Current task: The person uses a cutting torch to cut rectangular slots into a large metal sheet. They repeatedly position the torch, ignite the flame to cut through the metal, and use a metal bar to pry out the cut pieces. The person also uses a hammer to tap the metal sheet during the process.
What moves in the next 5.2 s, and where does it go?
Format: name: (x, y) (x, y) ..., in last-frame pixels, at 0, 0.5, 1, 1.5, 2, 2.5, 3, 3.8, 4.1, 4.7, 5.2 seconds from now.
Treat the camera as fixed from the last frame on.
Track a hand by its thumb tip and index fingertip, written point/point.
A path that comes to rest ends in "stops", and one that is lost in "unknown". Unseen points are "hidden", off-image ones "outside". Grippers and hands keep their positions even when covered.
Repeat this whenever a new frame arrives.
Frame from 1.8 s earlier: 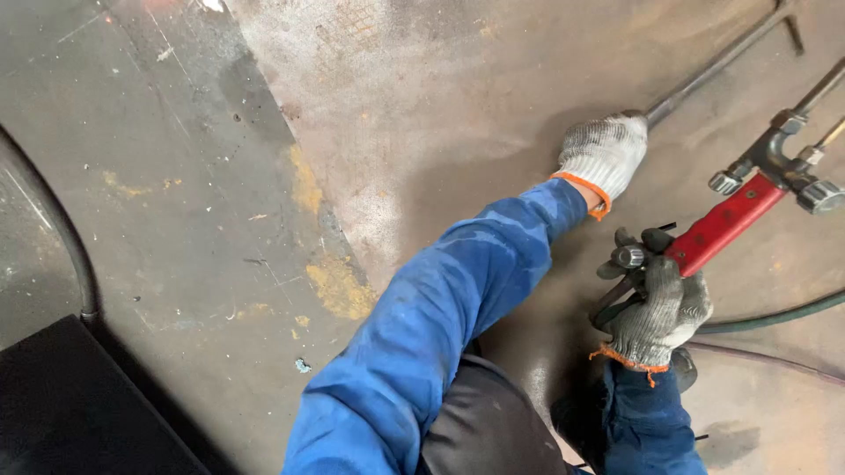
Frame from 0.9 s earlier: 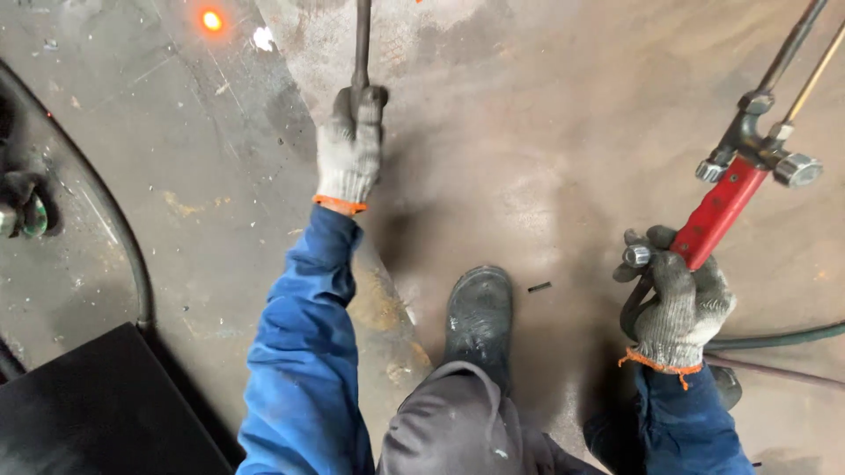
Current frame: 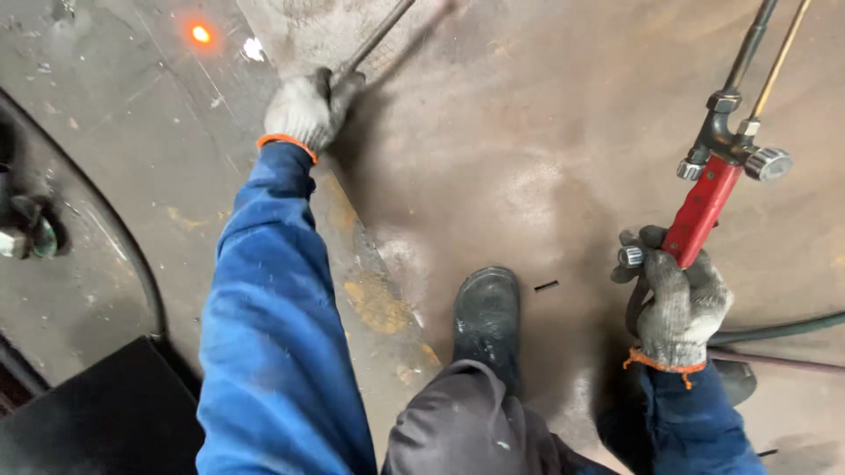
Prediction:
red-handled gas cutting torch: (723, 153) (734, 152) (742, 150) (748, 166) (751, 176) (743, 172) (758, 165) (762, 176) (777, 180) (754, 181) (786, 174)
T-shaped metal chipping hammer: (379, 33) (316, 7) (364, 24) (361, 28) (352, 29) (374, 47) (327, 20) (312, 11) (303, 11) (363, 42) (302, 16)
left hand: (356, 73)/(330, 87) (316, 59)/(322, 62) (341, 52)/(317, 51) (350, 68)/(317, 71) (353, 73)/(331, 83) (356, 96)/(322, 104) (335, 77)/(320, 71) (346, 32)/(327, 33) (344, 62)/(302, 57) (351, 89)/(316, 95) (343, 37)/(324, 19)
right hand: (660, 258)/(652, 237) (664, 254)/(653, 233) (671, 258)/(665, 233) (673, 268)/(668, 244) (675, 276)/(666, 260) (673, 276)/(664, 257) (673, 266)/(666, 246) (686, 273)/(674, 255) (685, 277)/(675, 257) (676, 285)/(683, 254) (690, 278)/(681, 261)

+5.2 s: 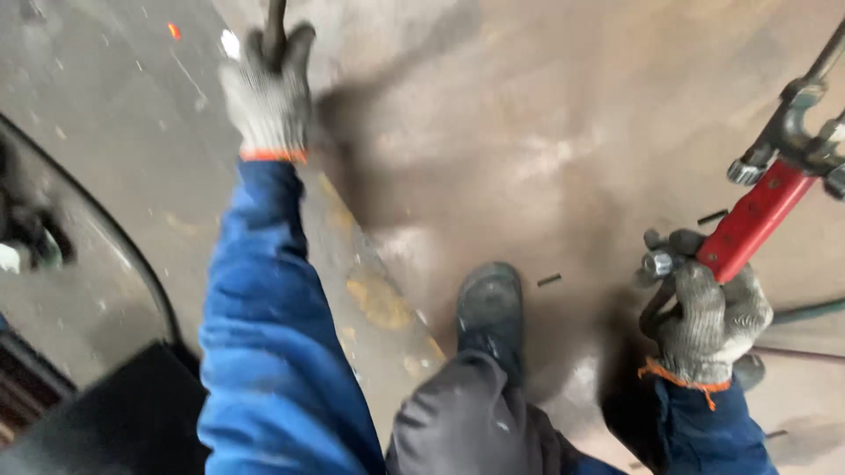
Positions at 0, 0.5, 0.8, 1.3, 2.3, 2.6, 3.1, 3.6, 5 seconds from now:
red-handled gas cutting torch: (792, 156) (783, 154) (783, 154) (787, 154) (803, 155) (765, 180) (585, 210) (554, 198) (551, 190)
T-shaped metal chipping hammer: (276, 13) (362, 39) (344, 37) (340, 27) (340, 29) (358, 39) (528, 228) (470, 241) (470, 241)
left hand: (315, 36)/(296, 17) (345, 80)/(315, 91) (316, 80)/(292, 80) (345, 97)/(311, 99) (346, 86)/(315, 97) (360, 103)/(328, 111) (520, 262)/(491, 209) (582, 218)/(569, 170) (564, 187)/(563, 154)
right hand: (691, 269)/(682, 251) (692, 267)/(683, 245) (687, 264)/(681, 242) (684, 268)/(679, 246) (698, 265)/(691, 245) (684, 284)/(676, 261) (583, 291)/(584, 271) (565, 272)/(568, 262) (558, 255)/(562, 241)

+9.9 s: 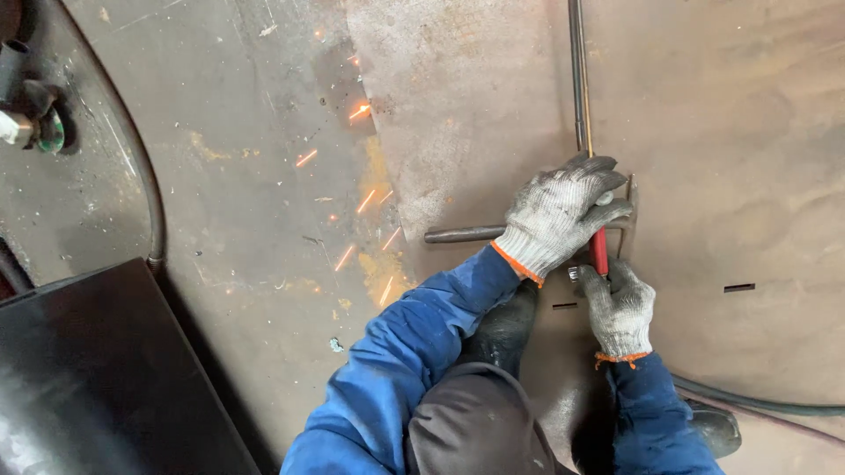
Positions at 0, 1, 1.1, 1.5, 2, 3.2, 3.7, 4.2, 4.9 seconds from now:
red-handled gas cutting torch: (595, 208) (597, 205) (598, 202) (596, 202) (559, 211) outside hidden hidden outside
T-shaped metal chipping hammer: (496, 232) (496, 232) (496, 232) (496, 232) (496, 232) (512, 104) (506, 133) (757, 345) outside
left hand: (622, 211)/(619, 177) (626, 211)/(623, 177) (624, 206)/(624, 173) (618, 196)/(619, 175) (561, 251)/(566, 213) (516, 191)/(496, 173) (524, 218)/(504, 217) outside/(785, 426) outside/(657, 453)
right hand: (584, 271)/(586, 266) (584, 266)/(585, 258) (584, 264)/(586, 256) (576, 263)/(586, 269) (557, 306)/(563, 293) outside unknown

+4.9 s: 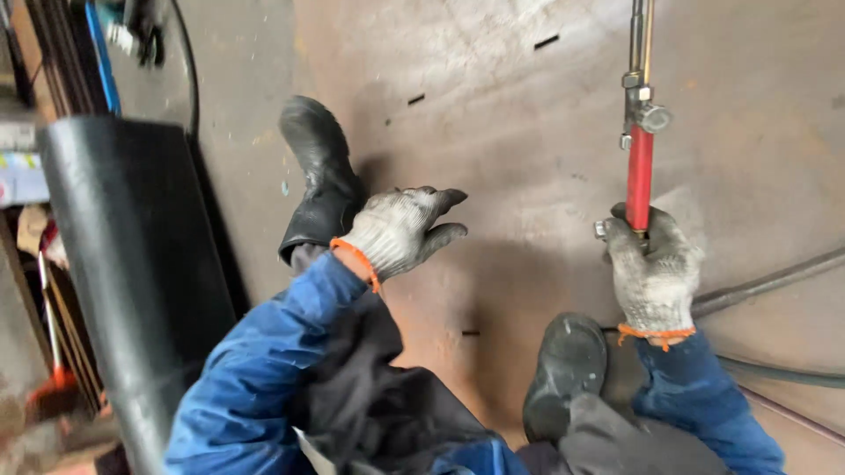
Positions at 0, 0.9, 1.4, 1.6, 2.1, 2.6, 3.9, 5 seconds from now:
red-handled gas cutting torch: (642, 119) (598, 146) (565, 178) (561, 186) (459, 171) (441, 198) stops
left hand: (460, 230)/(459, 193) (453, 233)/(473, 194) (495, 211)/(522, 131) (477, 218)/(497, 144) (441, 197)/(435, 139) (437, 198)/(437, 172) (442, 199)/(446, 173) (442, 199)/(447, 176)
right hand: (613, 227)/(619, 216) (570, 229)/(578, 219) (577, 277)/(591, 275) (580, 292)/(589, 292) (466, 248)/(476, 242) (438, 258)/(451, 252) stops

